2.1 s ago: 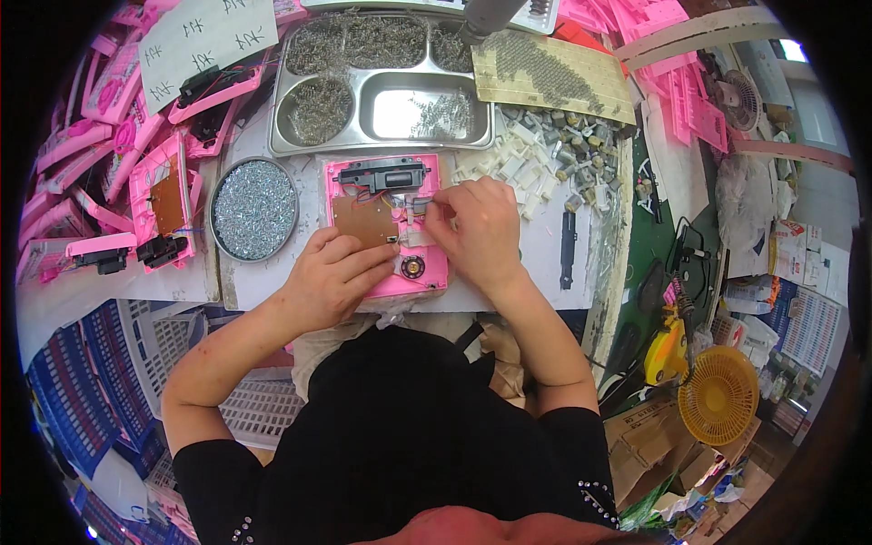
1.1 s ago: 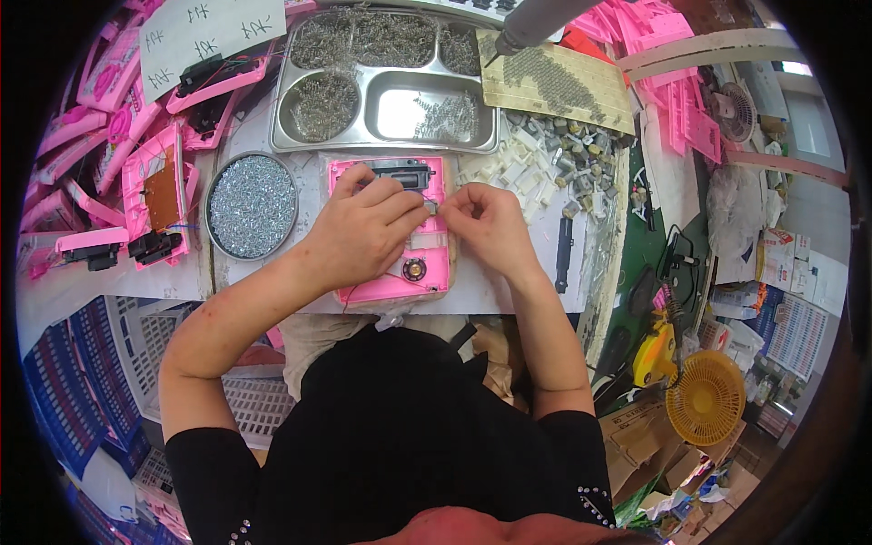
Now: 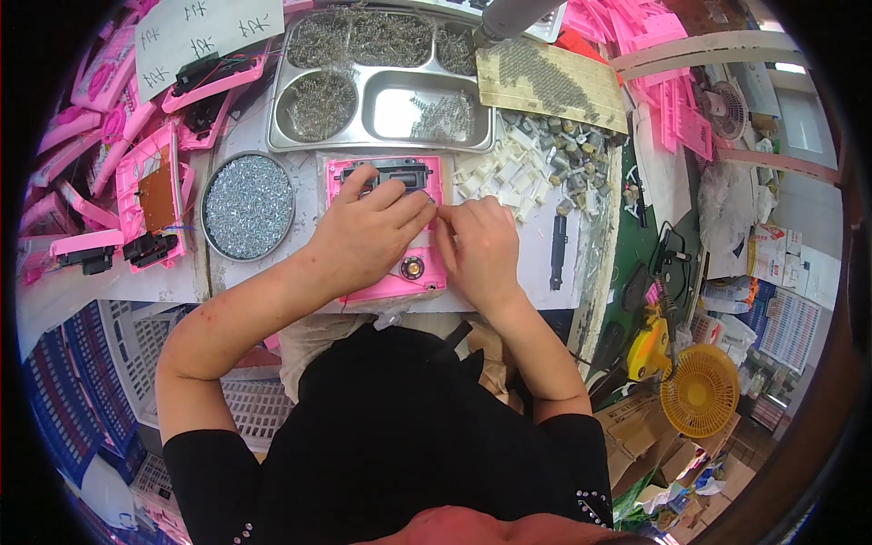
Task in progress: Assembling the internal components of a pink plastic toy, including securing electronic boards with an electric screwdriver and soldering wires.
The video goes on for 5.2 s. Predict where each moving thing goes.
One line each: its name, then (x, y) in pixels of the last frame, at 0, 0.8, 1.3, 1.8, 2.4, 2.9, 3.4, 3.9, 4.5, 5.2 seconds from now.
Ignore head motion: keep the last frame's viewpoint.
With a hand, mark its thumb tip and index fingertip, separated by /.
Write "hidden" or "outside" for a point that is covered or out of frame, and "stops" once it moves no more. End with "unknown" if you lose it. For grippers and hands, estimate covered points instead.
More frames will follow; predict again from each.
pink plastic back cover: hidden hidden hidden hidden hidden hidden (645, 191) (490, 204) (579, 181) (479, 215)
left hand: (399, 231)/(427, 207) (384, 242)/(398, 212) (384, 246)/(399, 218) (376, 242)/(394, 214) (378, 251)/(393, 219) (367, 256)/(392, 228) (368, 248)/(400, 223) (356, 250)/(358, 204) (417, 262)/(425, 200) (399, 258)/(396, 197)
right hand: (438, 220)/(444, 209) (441, 208)/(447, 204) (433, 212)/(431, 198) (430, 214)/(426, 191) outside outside (685, 258)/(695, 242) (583, 215)/(585, 169) (606, 247)/(615, 194) (522, 249)/(525, 203)

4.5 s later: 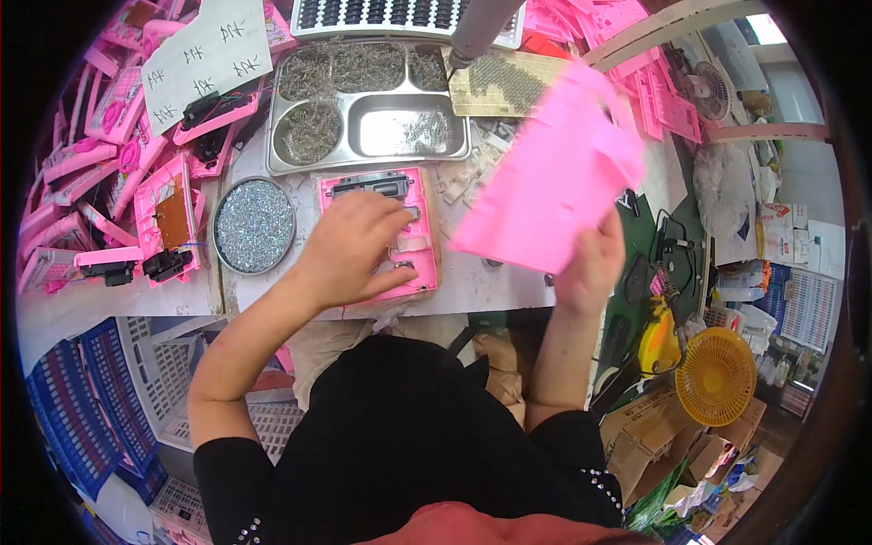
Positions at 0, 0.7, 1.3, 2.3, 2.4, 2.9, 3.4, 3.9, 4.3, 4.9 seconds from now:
pink plastic back cover: (552, 174) (465, 220) (450, 245) (389, 235) (380, 231) (377, 236) (385, 230) (378, 234) stops
gray electric screwdriver: (481, 25) (481, 25) (481, 25) (481, 25) (481, 25) (481, 25) (481, 25) (481, 25) (481, 25) (499, 158)
left hand: (406, 265)/(407, 207) (387, 262)/(378, 206) (382, 274)/(377, 235) (355, 265)/(332, 205) (351, 255)/(327, 203) (341, 264)/(328, 238) (349, 276)/(334, 245) (276, 243)/(269, 227) (264, 222)/(259, 220) (335, 276)/(326, 270)
right hand: (579, 230)/(586, 180) (506, 246)/(506, 203) (505, 253)/(506, 218) (432, 247)/(442, 208) (422, 242)/(428, 207) (416, 254)/(407, 216) (418, 253)/(405, 218) (359, 275)/(331, 245) (453, 81)/(478, 26) (429, 188)/(438, 139)

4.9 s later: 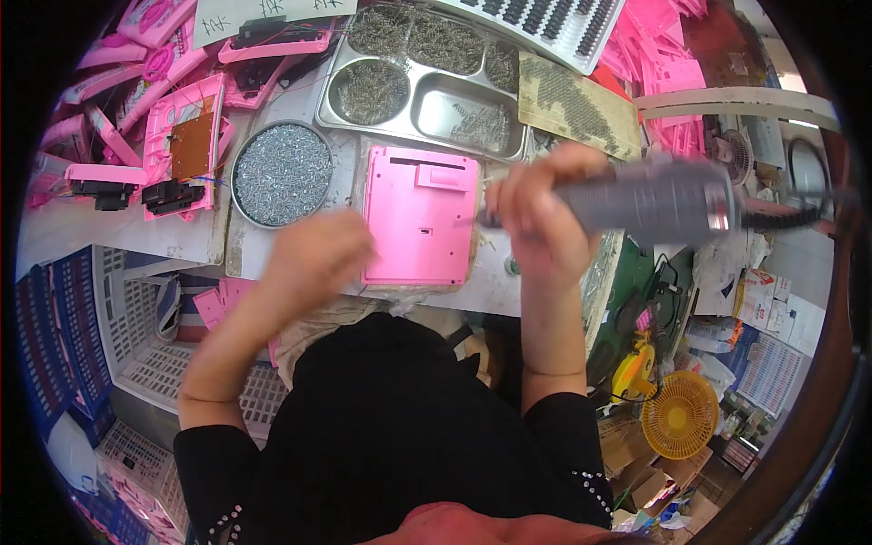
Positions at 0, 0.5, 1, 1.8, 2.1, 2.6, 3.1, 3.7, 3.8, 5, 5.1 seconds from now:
gray electric screwdriver: (627, 203) (622, 341) (625, 330) (594, 38) (507, 32) stops
left hand: (366, 250)/(359, 242) (424, 313)/(426, 296) (429, 317)/(426, 304) (282, 193)/(273, 189) (281, 178)/(271, 178) (288, 180)/(279, 180) (349, 245)/(346, 242) (438, 223)/(442, 214) (442, 223)/(449, 212) (435, 238)/(441, 229) (428, 230)/(436, 216)
right hand: (536, 199)/(553, 154) (537, 358)/(560, 324) (536, 355)/(559, 318) (497, 84)/(570, 28) (316, 169)/(316, 161) (326, 142)/(333, 134) (468, 264)/(471, 260) (459, 259)/(462, 252) (461, 259)/(464, 254) (483, 258)/(482, 242) (483, 245)/(485, 230)

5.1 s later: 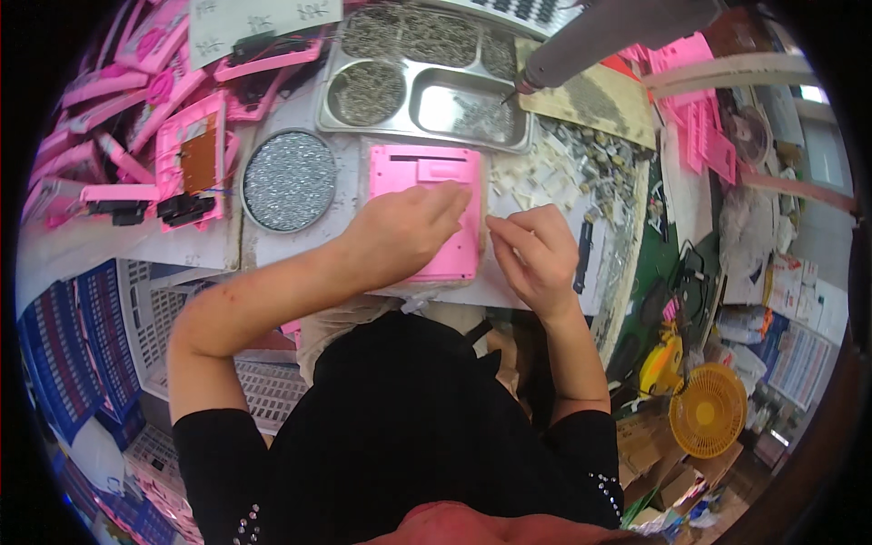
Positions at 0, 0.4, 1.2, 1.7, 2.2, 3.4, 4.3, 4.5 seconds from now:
gray electric screwdriver: (604, 33) (604, 33) (604, 33) (604, 33) (604, 33) (622, 260) (587, 313) (566, 285)
left hand: (435, 225)/(442, 210) (286, 189)/(281, 186) (362, 166)/(357, 168) (370, 170)/(360, 173) (383, 172)/(369, 171) (385, 233)/(367, 236) (427, 245)/(420, 241) (428, 245)/(428, 234)
right hand: (491, 237)/(491, 222) (304, 185)/(311, 182) (481, 154)/(479, 152) (472, 154)/(470, 150) (474, 156)/(469, 147) (522, 301)/(526, 234) (484, 306)/(510, 283) (464, 270)/(494, 249)

